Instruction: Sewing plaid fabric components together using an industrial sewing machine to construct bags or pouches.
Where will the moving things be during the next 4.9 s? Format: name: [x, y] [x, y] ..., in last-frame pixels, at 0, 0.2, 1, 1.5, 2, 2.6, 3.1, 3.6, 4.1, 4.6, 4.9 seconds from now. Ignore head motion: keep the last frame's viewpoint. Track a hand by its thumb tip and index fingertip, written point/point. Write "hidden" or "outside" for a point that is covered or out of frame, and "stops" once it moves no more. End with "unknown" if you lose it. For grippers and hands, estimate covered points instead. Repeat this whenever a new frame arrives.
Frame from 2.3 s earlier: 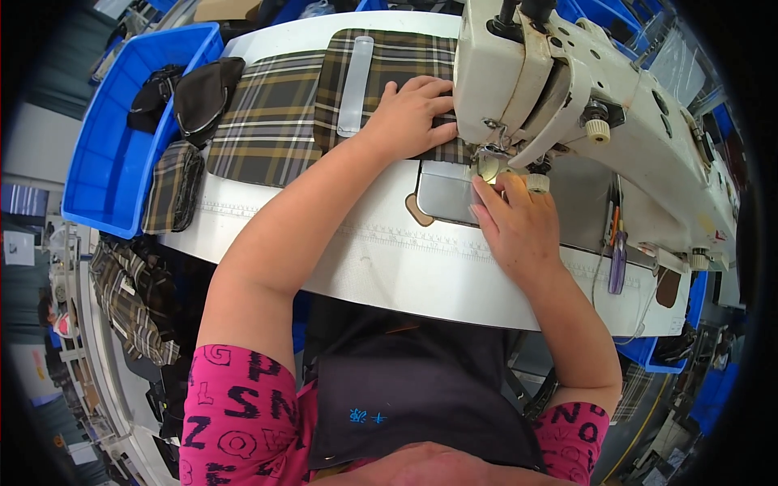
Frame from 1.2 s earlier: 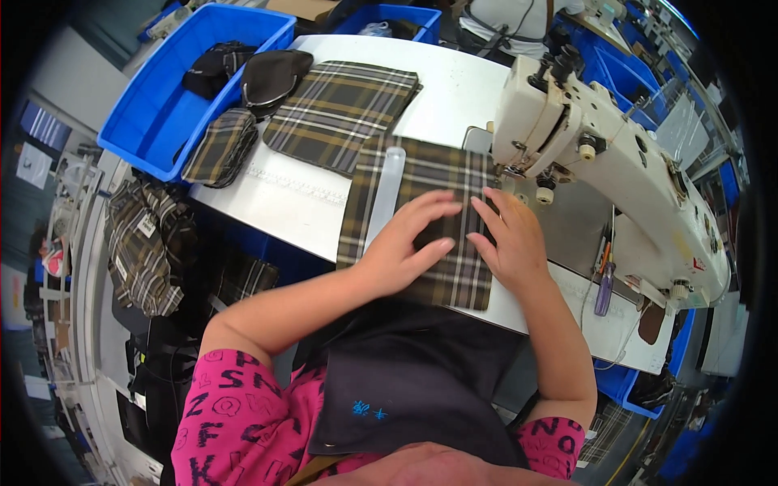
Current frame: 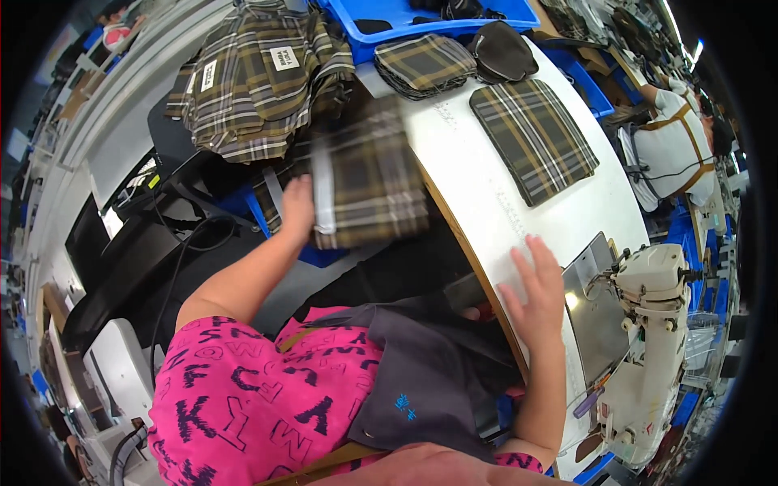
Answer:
plaid fabric panel with white strip: [365, 176] [306, 184] [309, 192] [312, 199] [312, 199] [312, 199] [312, 199] [312, 199] [312, 199] hidden hidden
plain plaid fabric panel: [534, 139] [534, 139] [541, 137] [535, 130] [530, 209] [519, 248] [521, 244] [519, 241] [568, 230] hidden hidden
plaid fabric panel with white strip: [267, 79] [267, 79] [267, 79] [267, 79] [267, 79] [267, 79] [251, 73] [317, 50] [527, 262] [512, 265] [519, 277]
left hand: [306, 174]/[312, 185] [254, 186]/[254, 188] [527, 176]/[532, 161] [528, 151]/[525, 149] [535, 255]/[535, 254] [352, 114]/[352, 105] [302, 69]/[295, 54] outside [614, 173]/[607, 165] [577, 246]/[570, 228] [562, 275]/[571, 254]
right hand: [503, 287]/[517, 251] [517, 271]/[526, 245] [532, 267]/[543, 251] [540, 260]/[549, 250] [573, 264]/[584, 255] [542, 262]/[557, 242] [540, 262]/[552, 245] [538, 260]/[551, 244] [522, 249]/[542, 228] [545, 292]/[543, 270] [506, 355]/[499, 343]

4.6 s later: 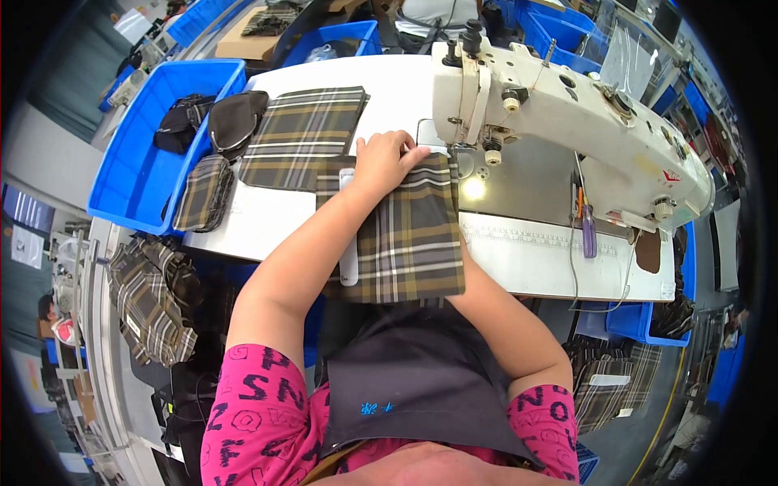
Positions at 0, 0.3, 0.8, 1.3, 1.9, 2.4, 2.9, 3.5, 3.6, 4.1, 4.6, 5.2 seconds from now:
plaid fabric panel with white strip: [395, 228] [389, 239] [386, 240] [385, 242] [386, 244] [388, 241] [385, 230] stops
left hand: [421, 155]/[405, 150] [433, 188]/[420, 167] [445, 181]/[432, 177] [444, 188]/[437, 182] [445, 185]/[438, 183] [445, 198]/[454, 193] [438, 192]/[448, 174] [440, 190]/[448, 173] [440, 189]/[448, 173] [432, 254]/[449, 232] [417, 306]/[428, 297] [419, 314]/[428, 303]
right hand: [420, 222]/[401, 211] [442, 300]/[431, 297] [413, 316]/[417, 315] [400, 326]/[417, 336] [403, 325]/[406, 336] [407, 326]/[410, 336] [417, 308]/[416, 331] [421, 305]/[418, 328] [421, 305]/[418, 327] [429, 300]/[424, 322] [429, 311]/[424, 300] [427, 316]/[448, 269]

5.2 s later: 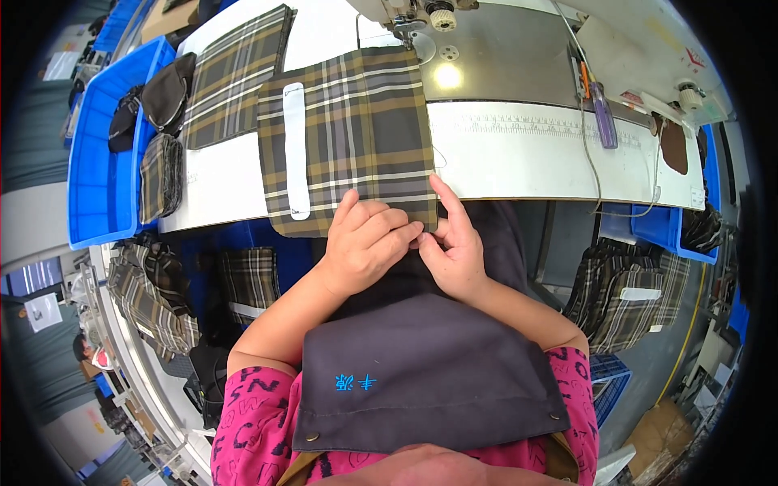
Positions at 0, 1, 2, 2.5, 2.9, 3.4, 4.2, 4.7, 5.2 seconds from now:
plaid fabric panel with white strip: [348, 143] [341, 143] [337, 97] [333, 70] [332, 50] [333, 31] [330, 25] [329, 22] [346, 98]
left hand: [409, 238]/[414, 225] [413, 199]/[428, 158] [413, 136]/[423, 98] [408, 103]/[411, 70] [402, 80]/[392, 59] [399, 52]/[400, 30] [394, 42]/[396, 24] [393, 37]/[394, 17] [394, 85]/[388, 57]
right hand: [421, 238]/[434, 178] [436, 233]/[433, 225] [443, 165]/[437, 157] [438, 131]/[436, 125] [437, 111]/[427, 95] [435, 104]/[424, 68] [438, 107]/[428, 70] [438, 104]/[431, 70] [429, 107]/[417, 66]

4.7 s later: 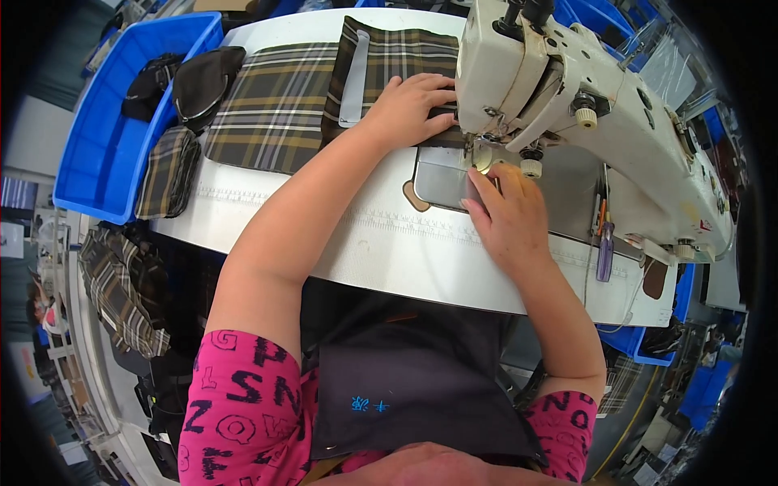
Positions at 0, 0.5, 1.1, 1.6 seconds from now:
plaid fabric panel with white strip: [394, 80] [395, 179] [313, 280] [242, 295]
left hand: [449, 121]/[455, 99] [446, 186]/[447, 152] [259, 290]/[267, 283] [212, 325]/[209, 331]
right hand: [471, 206]/[477, 174] [463, 208]/[468, 168] [358, 314]/[330, 277] [289, 408]/[264, 393]

